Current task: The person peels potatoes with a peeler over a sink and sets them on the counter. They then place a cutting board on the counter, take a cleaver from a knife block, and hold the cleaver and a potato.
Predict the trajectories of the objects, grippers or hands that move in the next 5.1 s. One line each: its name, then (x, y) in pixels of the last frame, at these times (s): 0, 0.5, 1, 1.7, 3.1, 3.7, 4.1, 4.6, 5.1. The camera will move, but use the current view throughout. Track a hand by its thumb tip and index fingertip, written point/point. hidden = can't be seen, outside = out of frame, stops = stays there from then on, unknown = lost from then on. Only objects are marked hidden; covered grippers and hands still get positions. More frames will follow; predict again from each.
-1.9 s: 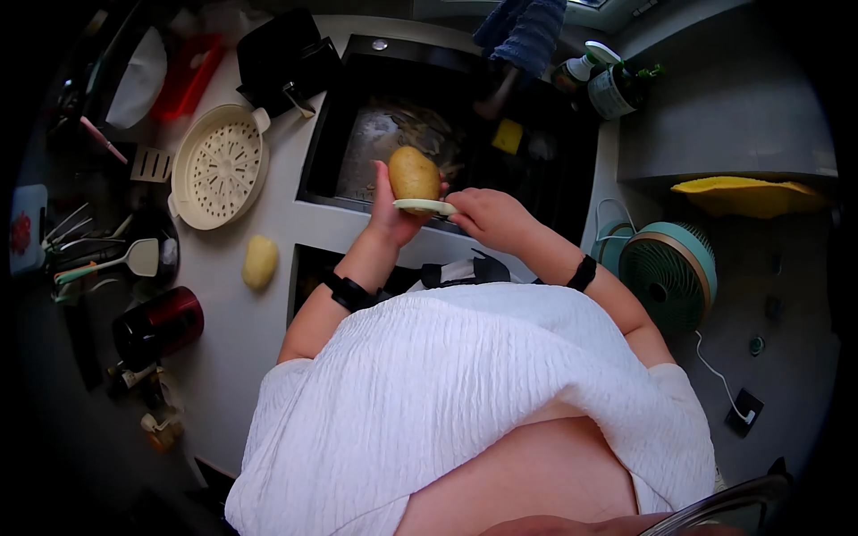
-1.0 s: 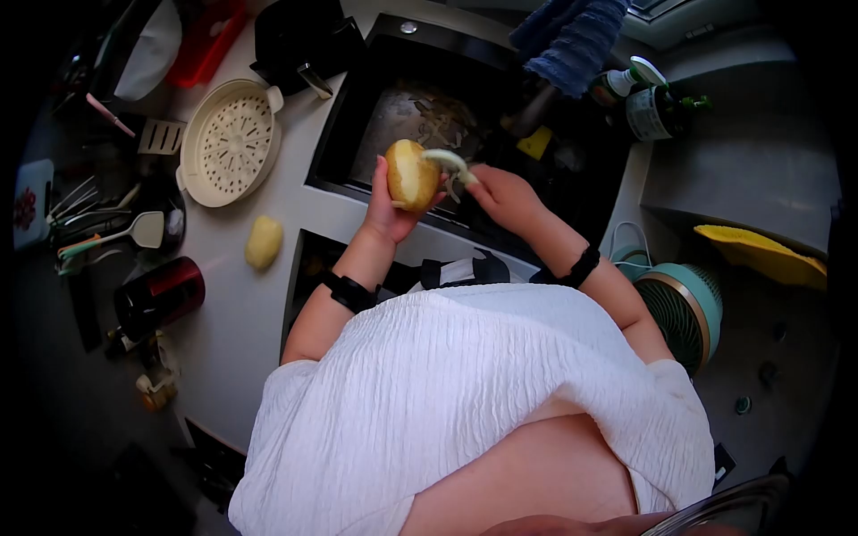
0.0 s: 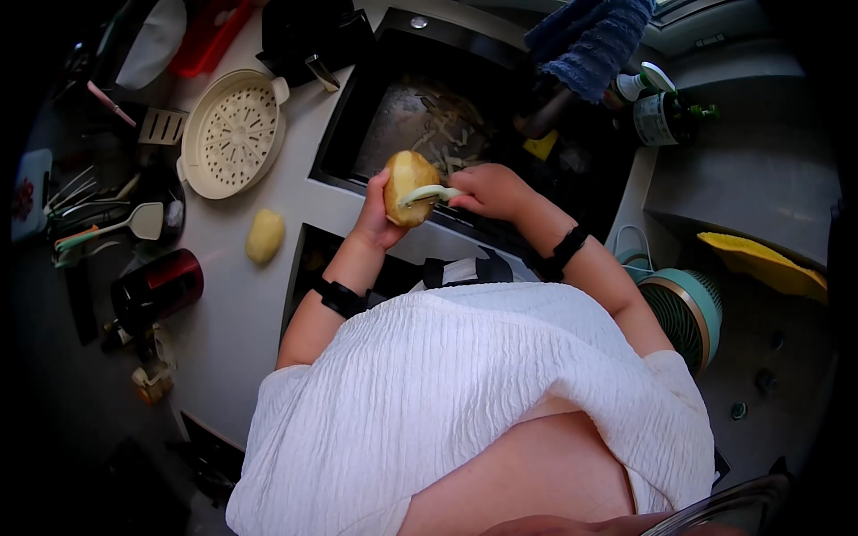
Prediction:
large yellow potato: (410, 188) (443, 217) (420, 178) (423, 180) (429, 186) (432, 185) (433, 187) (424, 181) (412, 176)
pale green peeler: (444, 192) (465, 121) (447, 169) (469, 141) (458, 198) (457, 190) (489, 145) (456, 158) (445, 190)
left hand: (383, 165)/(420, 163) (423, 193)/(451, 193) (421, 183)/(424, 159) (431, 189)/(418, 162) (440, 214)/(415, 172) (438, 211)/(416, 168) (437, 213)/(418, 164) (402, 199)/(396, 135) (380, 166)/(414, 158)
right hand: (450, 203)/(460, 193) (470, 143)/(483, 143) (459, 186)/(465, 179) (477, 162)/(488, 164) (470, 203)/(482, 197) (470, 202)/(481, 198) (488, 168)/(492, 161) (463, 188)/(441, 186) (463, 217)/(464, 207)

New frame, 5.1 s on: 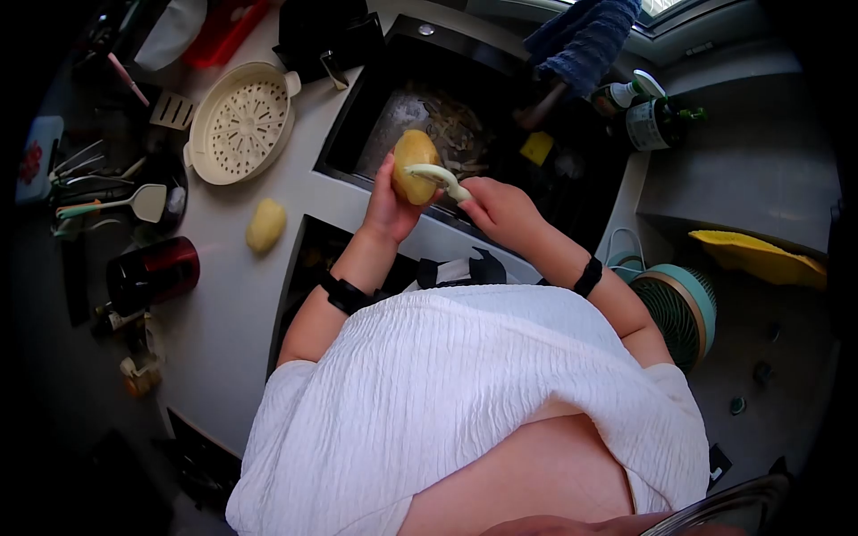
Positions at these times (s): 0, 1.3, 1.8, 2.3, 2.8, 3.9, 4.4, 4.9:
large yellow potato: (416, 166) (422, 184) (429, 200) (426, 193) (412, 193) (418, 189) (412, 180) (421, 188)
pale green peeler: (448, 178) (444, 196) (488, 145) (455, 187) (448, 186) (445, 183) (451, 174) (448, 197)
left hand: (387, 154)/(418, 150) (399, 171)/(411, 163) (411, 192)/(417, 168) (409, 191)/(410, 163) (382, 173)/(416, 173) (390, 164)/(428, 166) (375, 161)/(423, 161) (393, 166)/(429, 170)
right hand: (464, 204)/(464, 196) (458, 208)/(466, 197) (494, 160)/(507, 162) (468, 200)/(477, 193) (461, 201)/(464, 194) (454, 195)/(462, 185) (462, 192)/(467, 185) (458, 199)/(467, 188)

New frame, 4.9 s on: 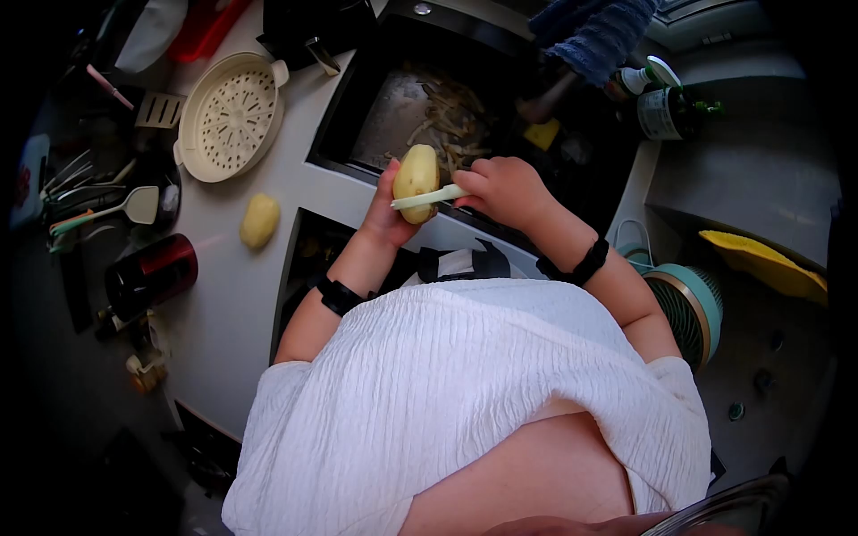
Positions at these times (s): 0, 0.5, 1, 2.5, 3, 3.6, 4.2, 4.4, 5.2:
large yellow potato: (417, 182) (407, 179) (427, 195) (420, 171) (441, 175) (439, 179) (431, 162) (420, 152) (412, 185)
pale green peeler: (445, 193) (438, 198) (505, 101) (483, 149) (483, 129) (482, 136) (482, 132) (470, 132) (438, 195)
left hand: (386, 159)/(426, 162) (375, 159)/(414, 163) (396, 168)/(437, 177) (404, 169)/(405, 152) (450, 214)/(443, 164) (448, 215)/(437, 158) (425, 184)/(393, 113) (372, 142)/(422, 125) (375, 156)/(429, 163)
right hand: (456, 196)/(466, 184) (452, 210)/(458, 196) (508, 126)/(517, 123) (467, 184)/(467, 169) (462, 178)/(456, 138) (489, 153)/(491, 149) (469, 176)/(464, 152) (446, 178)/(458, 162) (450, 207)/(453, 187)

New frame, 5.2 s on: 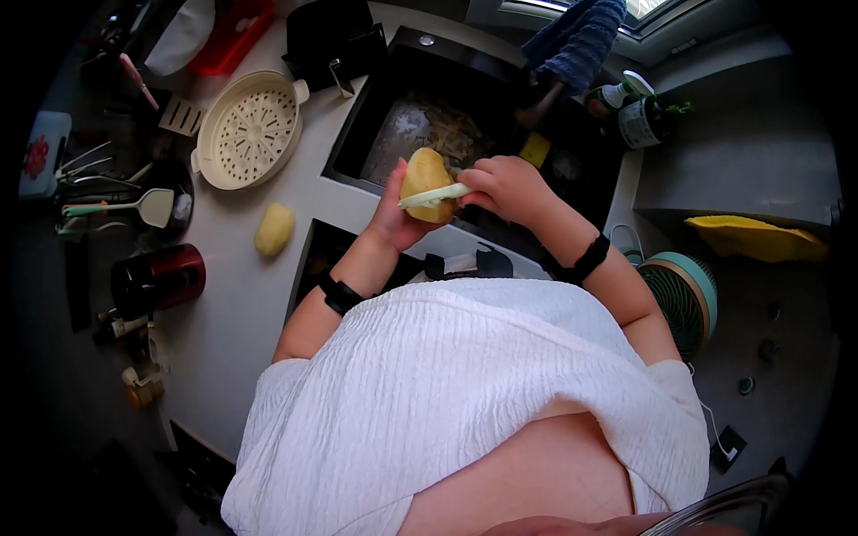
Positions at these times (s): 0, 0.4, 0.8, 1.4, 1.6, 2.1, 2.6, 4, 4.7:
large yellow potato: (428, 185) (429, 195) (428, 181) (424, 181) (431, 187) (431, 185) (434, 188) (445, 188) (441, 185)
pale green peeler: (452, 192) (456, 164) (459, 184) (450, 186) (452, 169) (459, 148) (481, 123) (467, 183) (500, 152)
left hand: (397, 158)/(442, 167) (405, 163)/(452, 175) (399, 160)/(443, 163) (394, 161)/(436, 165) (402, 164)/(441, 167) (401, 165)/(445, 164) (420, 177)/(445, 167) (413, 164)/(453, 165) (428, 179)/(442, 163)
right hand: (463, 202)/(465, 185) (465, 174)/(472, 161) (472, 191)/(474, 177) (460, 198)/(470, 183) (460, 182)/(473, 176) (465, 162)/(479, 164) (467, 141)/(479, 140) (478, 191)/(475, 180) (500, 160)/(489, 167)

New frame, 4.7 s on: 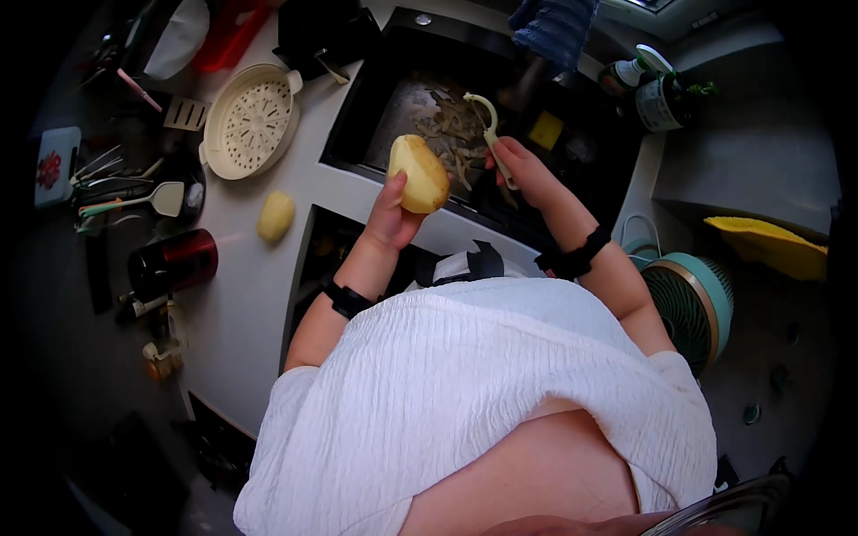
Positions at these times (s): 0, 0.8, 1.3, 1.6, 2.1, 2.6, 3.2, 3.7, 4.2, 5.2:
large yellow potato: (418, 174) (475, 160) (488, 172) (438, 172) (344, 180) (373, 173) (374, 186) (342, 206) (399, 208) (407, 179)
pale green peeler: (491, 135) (504, 114) (519, 126) (448, 118) (416, 136) (413, 156) (402, 207) (364, 239) (449, 139) (441, 141)
left hand: (400, 169)/(423, 150) (461, 204)/(455, 132) (397, 137)/(395, 119) (376, 150)/(425, 148) (284, 189)/(344, 137) (325, 165)/(388, 148) (340, 176)/(373, 164) (310, 201)/(339, 180) (370, 190)/(399, 174) (384, 162)/(397, 151)
right hand: (488, 145)/(480, 152) (478, 184)/(471, 149) (517, 194)/(487, 180) (457, 193)/(435, 168) (399, 163)/(400, 139) (431, 181)/(420, 165) (419, 210)/(413, 199) (376, 247)/(377, 232) (456, 154)/(468, 155) (447, 164)/(455, 160)

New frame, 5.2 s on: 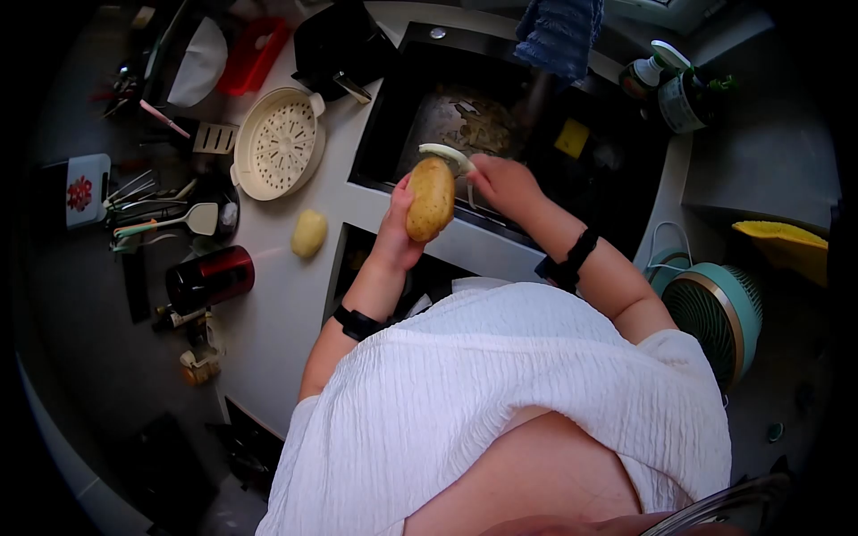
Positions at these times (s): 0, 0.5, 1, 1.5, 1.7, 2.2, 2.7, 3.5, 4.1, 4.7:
large yellow potato: (429, 200) (425, 187) (423, 192) (414, 189) (419, 189) (418, 196) (425, 202) (423, 198) (428, 202) (437, 188)
pale green peeler: (461, 159) (466, 157) (456, 184) (468, 147) (449, 199) (482, 136) (489, 145) (473, 162) (457, 210) (467, 158)
left hand: (404, 185)/(419, 172) (392, 175)/(418, 165) (397, 180)/(429, 182) (387, 182)/(422, 176) (391, 182)/(426, 177) (394, 190)/(429, 187) (402, 188)/(415, 176) (407, 199)/(414, 179) (413, 205)/(417, 179) (427, 193)/(420, 166)
right hand: (468, 182)/(476, 178) (471, 175)/(468, 190) (464, 199)/(472, 192) (475, 168)/(482, 171) (458, 213)/(465, 204) (488, 154)/(498, 156) (494, 159)/(510, 160) (483, 177)/(492, 173) (468, 218)/(472, 205) (452, 192)/(454, 177)

